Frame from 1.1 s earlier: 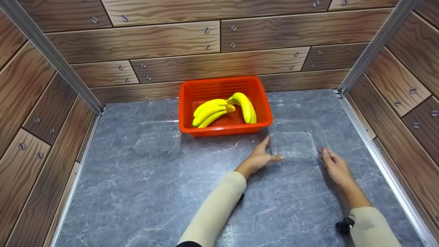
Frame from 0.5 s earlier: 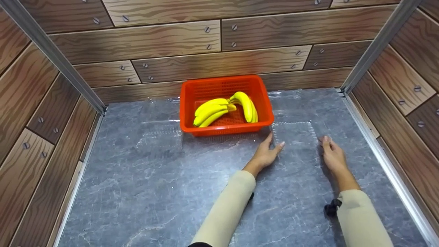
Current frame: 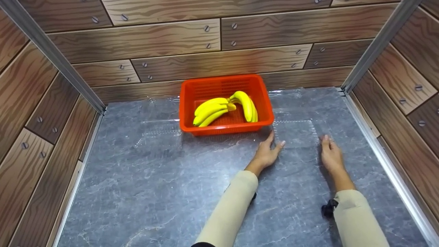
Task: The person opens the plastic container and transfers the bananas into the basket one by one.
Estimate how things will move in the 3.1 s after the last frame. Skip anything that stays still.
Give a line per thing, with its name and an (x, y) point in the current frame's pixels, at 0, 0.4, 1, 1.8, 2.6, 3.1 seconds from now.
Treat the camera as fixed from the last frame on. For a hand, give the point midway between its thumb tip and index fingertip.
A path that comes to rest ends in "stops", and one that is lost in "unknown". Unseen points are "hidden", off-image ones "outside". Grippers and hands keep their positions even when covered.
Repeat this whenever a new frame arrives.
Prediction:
left hand: (283, 138) (283, 139) (284, 139) (283, 140) (282, 150) (267, 167)
right hand: (328, 139) (328, 139) (329, 139) (330, 139) (320, 143) (294, 157)

